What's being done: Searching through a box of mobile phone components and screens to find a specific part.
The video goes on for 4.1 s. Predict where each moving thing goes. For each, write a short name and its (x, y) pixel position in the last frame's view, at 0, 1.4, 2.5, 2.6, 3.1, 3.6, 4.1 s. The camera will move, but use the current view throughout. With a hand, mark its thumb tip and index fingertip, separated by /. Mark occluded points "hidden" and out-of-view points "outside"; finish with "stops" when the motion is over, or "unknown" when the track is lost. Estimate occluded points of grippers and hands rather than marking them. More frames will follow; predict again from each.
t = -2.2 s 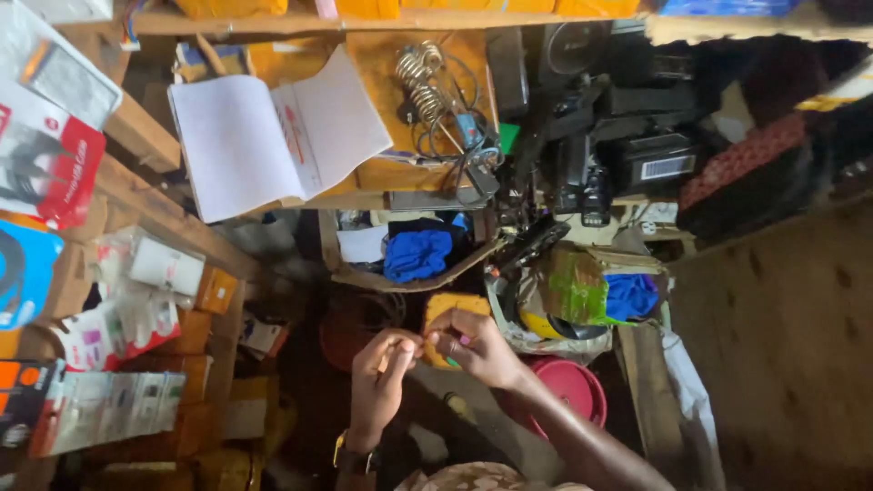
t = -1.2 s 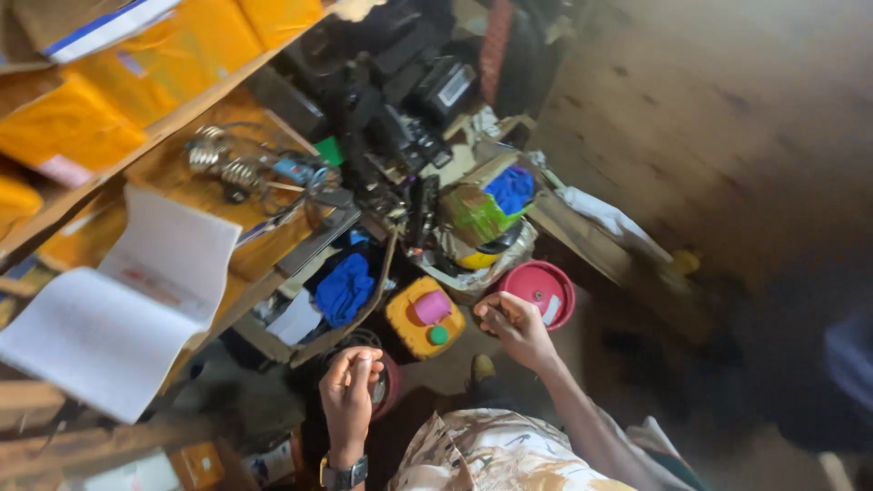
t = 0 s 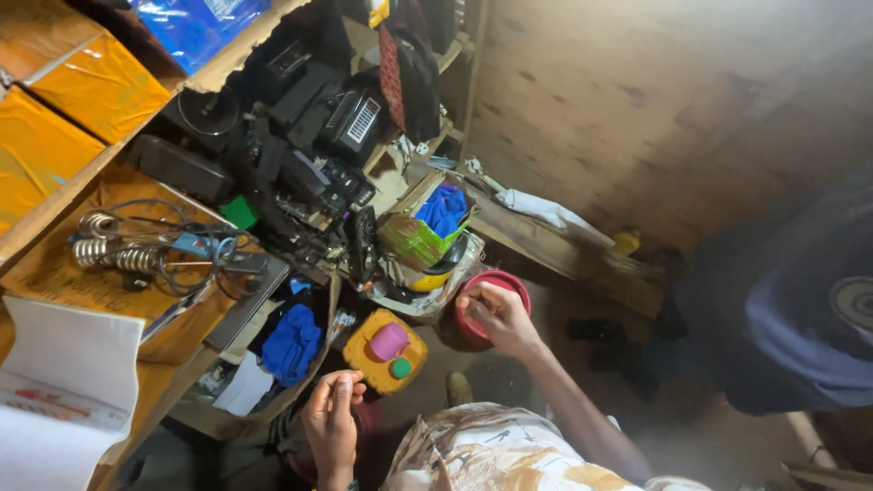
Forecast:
left hand: (343, 378)/(357, 377) outside outside outside outside outside outside
right hand: (465, 301)/(463, 308) outside outside outside outside outside outside

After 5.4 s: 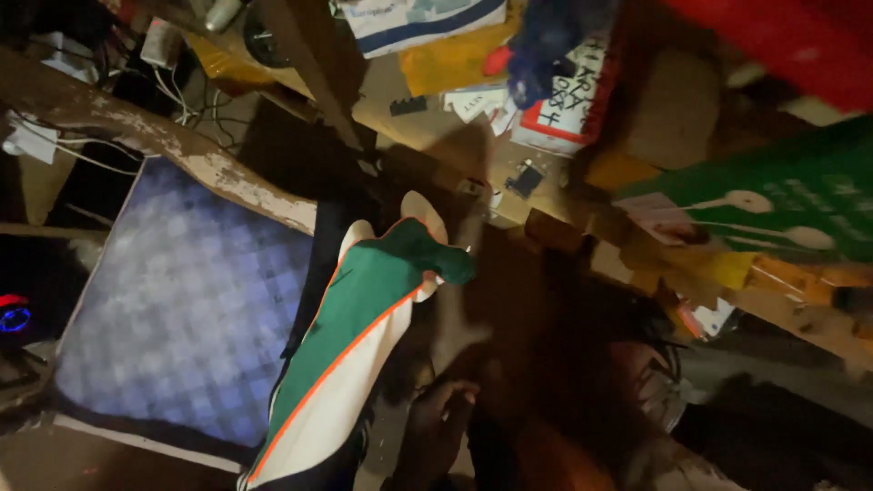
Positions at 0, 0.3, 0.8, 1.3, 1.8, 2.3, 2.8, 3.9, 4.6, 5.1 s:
yellow-taped cardboard box: hidden (552, 256) (551, 351) outside outside outside outside outside outside outside
left hand: (468, 395)/(479, 392) (462, 435)/(474, 423) outside unknown
right hand: (538, 339)/(545, 319) (555, 344)/(559, 322) (597, 279)/(595, 246) outside/(606, 450) outside outside outside outside outside outside

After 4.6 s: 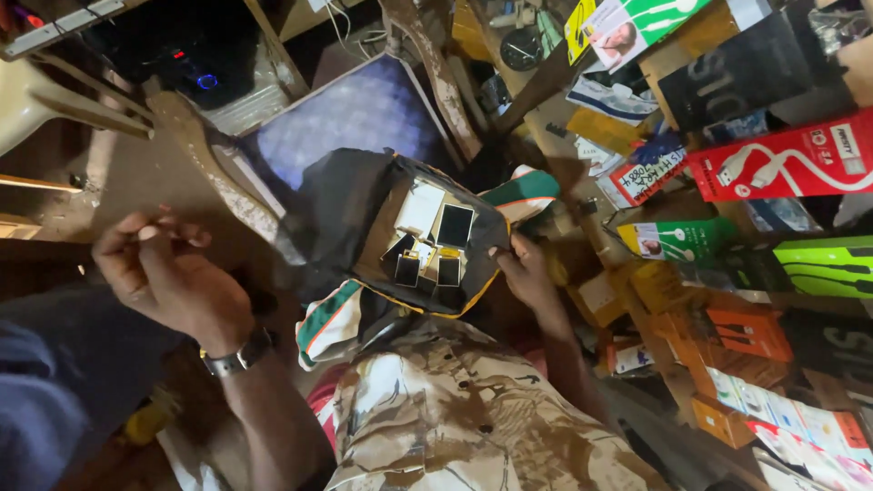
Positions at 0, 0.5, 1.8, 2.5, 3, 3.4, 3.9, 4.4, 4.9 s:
yellow-taped cardboard box: (426, 240) (426, 249) (423, 253) (419, 254) (425, 253) (417, 253) (416, 254) stops
large phone screen with white back: (420, 209) (420, 209) (420, 209) (420, 209) (420, 209) (420, 209) (405, 223) (412, 220) (425, 232)
small white-edged phone screen: (454, 225) (454, 225) (454, 225) (454, 228) (431, 234) stops
left hand: (159, 236)/(146, 229) (354, 250)/(341, 244) (352, 261)/(340, 252) (352, 261)/(340, 252) (353, 261)/(344, 250) stops
right hand: (495, 249)/(488, 242) (494, 244)/(495, 251) (407, 275)/(404, 270) (479, 221)/(482, 211) (404, 269)/(398, 252) (403, 241)/(431, 208) (401, 250)/(415, 213) (423, 244)/(428, 218) (449, 240)/(440, 215)

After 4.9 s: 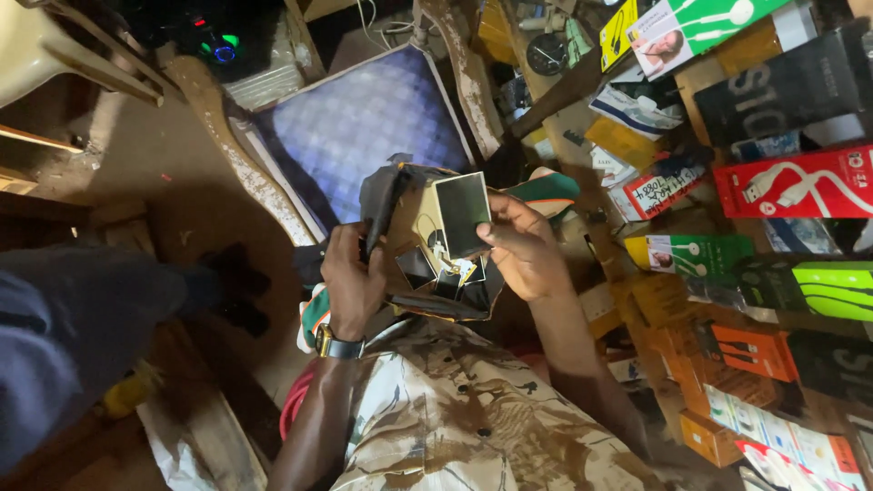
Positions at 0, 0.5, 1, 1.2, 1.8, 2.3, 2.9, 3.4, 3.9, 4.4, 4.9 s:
large phone screen with white back: (462, 214) (497, 214) (514, 210) (515, 212) (531, 226) (531, 231) (531, 224) (465, 218) (434, 226) (418, 233) (412, 221)
left hand: (377, 246)/(370, 234) (378, 245)/(369, 235) (380, 245)/(371, 236) (382, 245)/(372, 235) (383, 250)/(372, 237) (384, 246)/(370, 238) (385, 246)/(371, 238) (389, 246)/(372, 236) (393, 254)/(403, 244) (398, 252)/(395, 250) (390, 245)/(389, 247)
right hand: (477, 228)/(469, 202) (492, 223)/(500, 207) (516, 217)/(516, 203) (514, 215)/(516, 203) (503, 240)/(513, 215) (504, 240)/(512, 218) (512, 238)/(516, 215) (472, 227)/(474, 208) (444, 235)/(444, 223) (427, 248)/(424, 227) (515, 213)/(507, 207)

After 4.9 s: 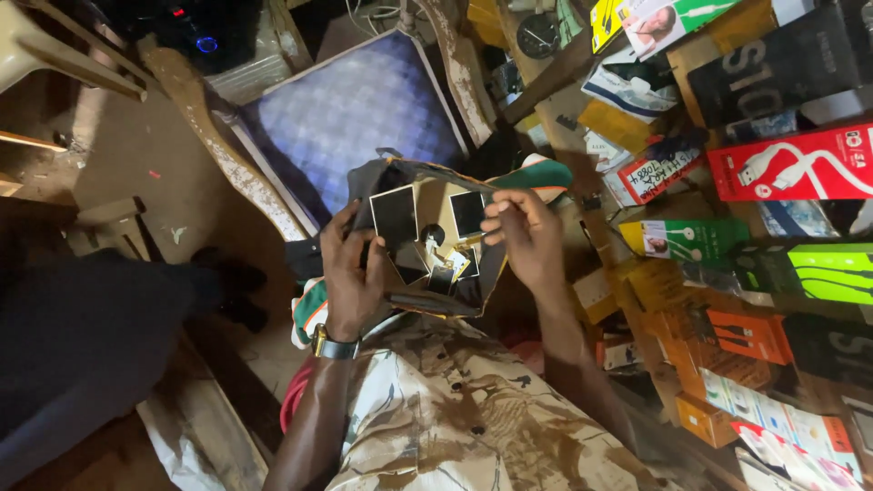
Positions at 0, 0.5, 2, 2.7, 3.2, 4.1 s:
small white-edged phone screen: (468, 214) (462, 211) (416, 220) (429, 211) (445, 210) (444, 229)
right hand: (504, 204)/(496, 198) (453, 227)/(474, 211) (428, 216)/(431, 213) (437, 206)/(440, 203) (455, 205)/(457, 207) (461, 234)/(457, 200)

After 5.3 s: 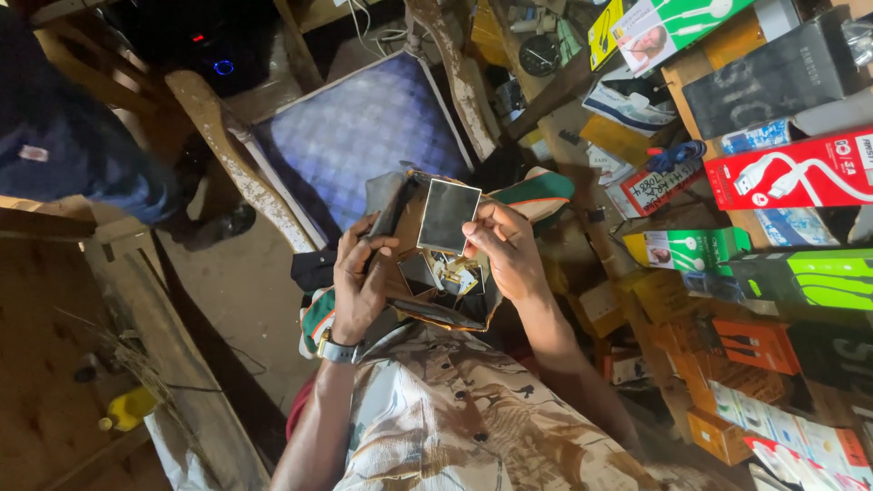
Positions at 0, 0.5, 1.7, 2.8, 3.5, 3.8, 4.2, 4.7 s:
large phone screen with white back: (449, 215) (455, 210) (437, 242) (437, 242) (437, 242) hidden hidden hidden
left hand: (386, 249)/(395, 241) (385, 248)/(395, 242) (378, 250)/(363, 223) (323, 234)/(308, 220) (271, 236)/(279, 239) (424, 346)/(432, 262) (451, 321)/(435, 265) (453, 326)/(438, 261)
right hand: (468, 227)/(467, 226) (477, 224)/(472, 222) (462, 220)/(461, 210) (513, 229)/(521, 227) (514, 226)/(523, 219) (511, 222)/(518, 217) (511, 225)/(516, 210) (498, 238)/(518, 189)

